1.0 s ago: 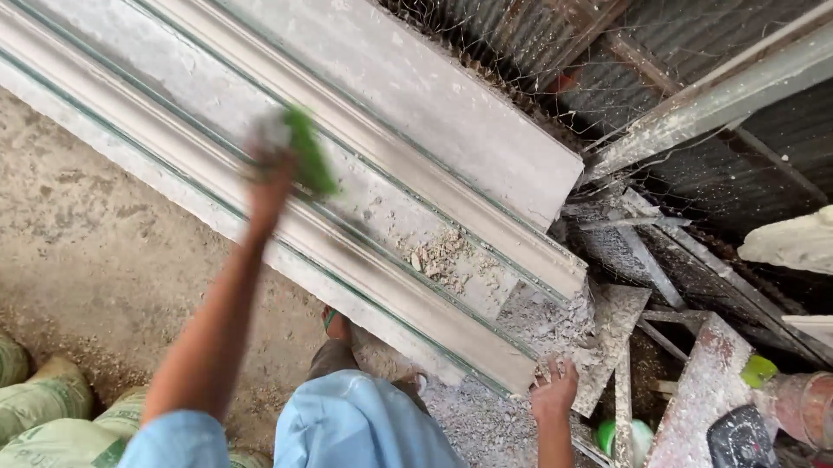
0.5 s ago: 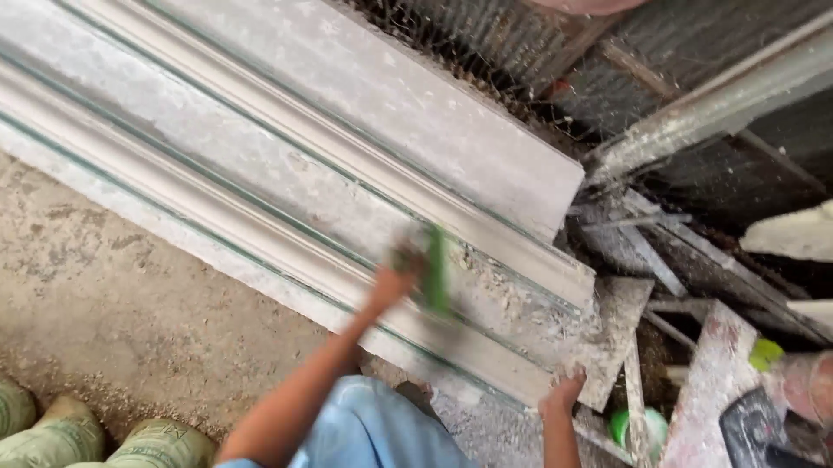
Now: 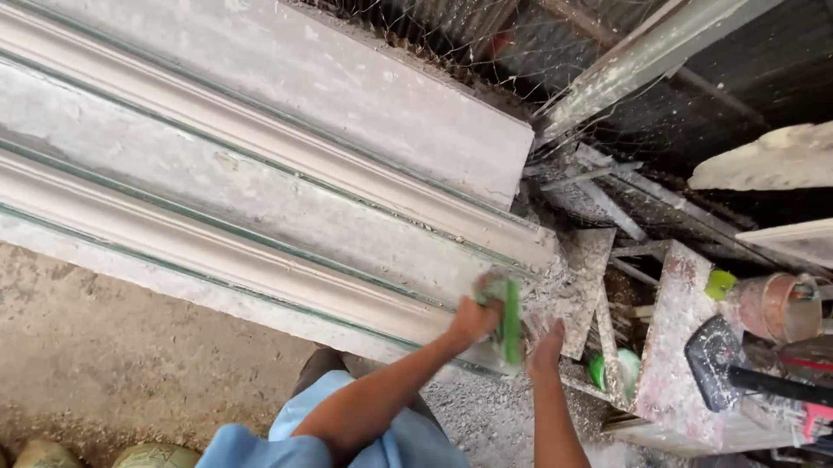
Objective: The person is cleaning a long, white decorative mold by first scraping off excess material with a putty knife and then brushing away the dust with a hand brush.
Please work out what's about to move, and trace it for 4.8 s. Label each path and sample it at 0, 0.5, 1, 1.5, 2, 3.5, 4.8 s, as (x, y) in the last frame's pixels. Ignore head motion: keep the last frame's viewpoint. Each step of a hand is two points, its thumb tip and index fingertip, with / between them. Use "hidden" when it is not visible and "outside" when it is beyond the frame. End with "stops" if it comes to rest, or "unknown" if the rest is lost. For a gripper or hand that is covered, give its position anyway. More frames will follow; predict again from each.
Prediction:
green hand brush: (504, 316) (528, 312) (537, 360) (549, 385) (527, 411) (365, 134) (476, 293)
left hand: (500, 302)/(497, 292) (499, 308)/(481, 282) (538, 350)/(527, 317) (533, 383)/(522, 348) (511, 405)/(503, 370) (366, 161)/(356, 138) (458, 287)/(456, 278)
right hand: (565, 313)/(557, 317) (550, 299)/(531, 295) (553, 325)/(528, 320) (550, 347)/(534, 341) (567, 357)/(544, 347) (590, 261)/(582, 259) (554, 292)/(539, 278)

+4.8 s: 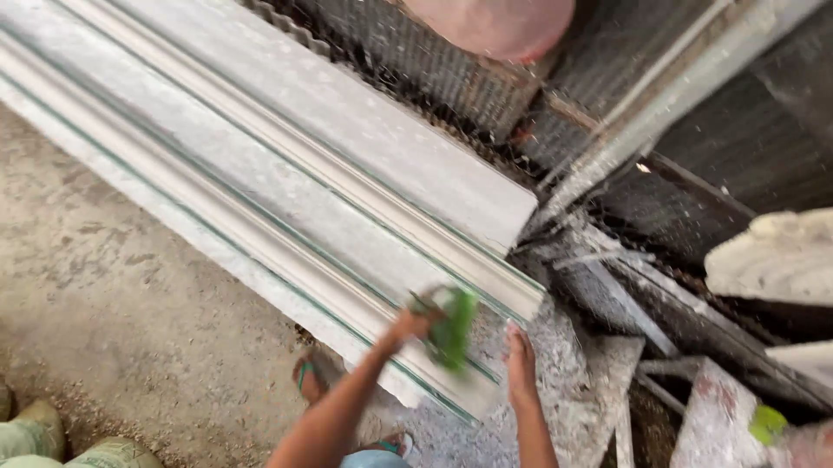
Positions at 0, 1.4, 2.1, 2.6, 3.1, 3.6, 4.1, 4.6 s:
green hand brush: (446, 326) outside outside outside outside outside stops
left hand: (429, 313)/(431, 307) outside outside outside outside outside outside outside
right hand: (518, 334)/(509, 325) (34, 189)/(50, 202) outside outside outside outside outside outside

